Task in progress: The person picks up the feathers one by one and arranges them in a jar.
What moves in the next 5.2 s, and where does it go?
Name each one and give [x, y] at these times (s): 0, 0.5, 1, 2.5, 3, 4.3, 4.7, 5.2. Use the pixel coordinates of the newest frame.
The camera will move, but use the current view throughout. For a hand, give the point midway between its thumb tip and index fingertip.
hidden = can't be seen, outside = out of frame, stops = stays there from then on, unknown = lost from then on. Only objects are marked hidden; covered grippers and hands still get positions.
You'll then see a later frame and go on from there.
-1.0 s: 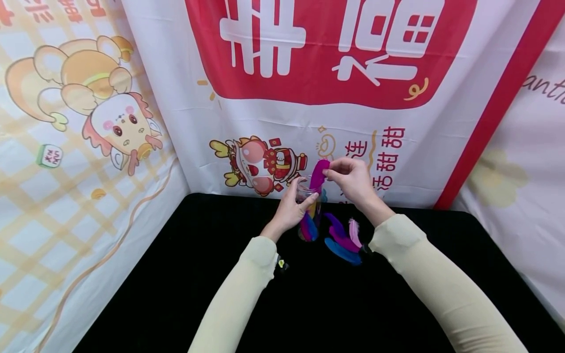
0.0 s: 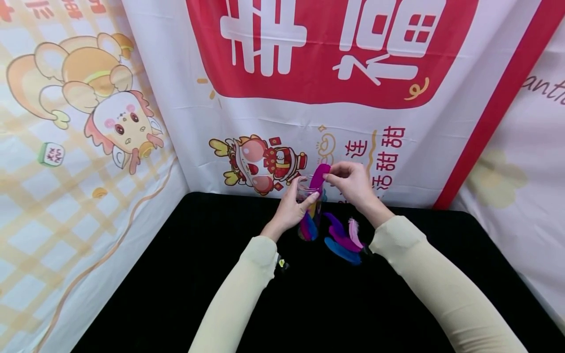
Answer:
magenta feather: [318, 180] [317, 182] [315, 183] [307, 222] stops
right hand: [320, 175] [319, 175] [315, 176] [323, 181] [329, 186] [348, 202] [351, 207] [351, 211]

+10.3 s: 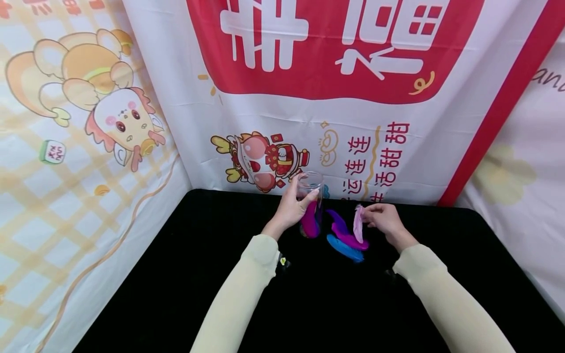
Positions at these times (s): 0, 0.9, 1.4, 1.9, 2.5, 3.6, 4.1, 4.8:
light pink feather: [358, 224] [354, 218] [353, 214] [354, 211] [354, 205] [350, 190] [346, 181] [341, 173]
right hand: [357, 212] [355, 205] [354, 200] [354, 197] [354, 192] [352, 177] [348, 169] [343, 160]

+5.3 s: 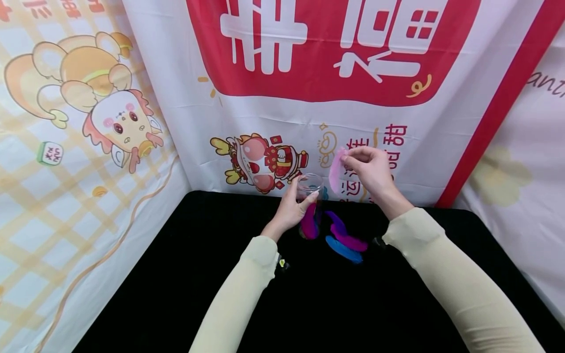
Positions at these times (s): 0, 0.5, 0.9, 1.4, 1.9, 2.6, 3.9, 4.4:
light pink feather: [335, 170] [329, 167] [323, 163] [318, 159] [316, 168] [314, 179] [306, 214] [306, 214]
right hand: [338, 156] [332, 151] [326, 149] [321, 145] [318, 154] [316, 169] [315, 177] [323, 178]

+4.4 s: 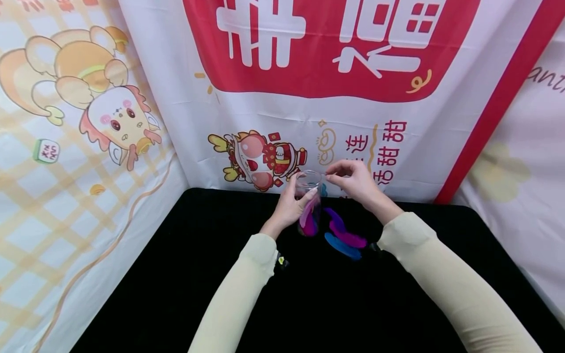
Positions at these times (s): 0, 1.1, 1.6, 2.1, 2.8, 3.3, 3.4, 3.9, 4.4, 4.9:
right hand: [322, 175] [338, 189] [341, 198] [339, 204] [335, 213] [332, 216] [332, 216] [332, 216] [333, 216] [336, 212]

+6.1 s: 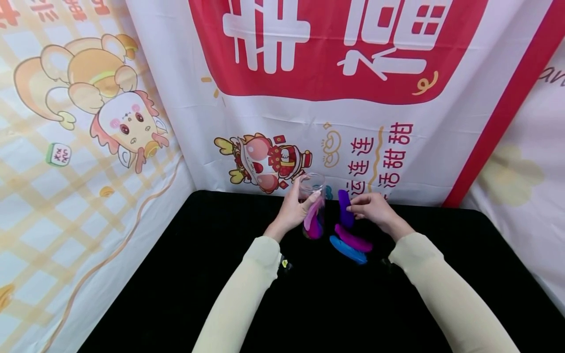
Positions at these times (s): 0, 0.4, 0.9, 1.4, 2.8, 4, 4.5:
dark purple feather: [345, 209] [345, 207] [346, 209] [346, 204] [345, 185] [339, 161] [332, 160]
right hand: [343, 207] [343, 206] [342, 205] [343, 203] [343, 185] [336, 164] [330, 162]

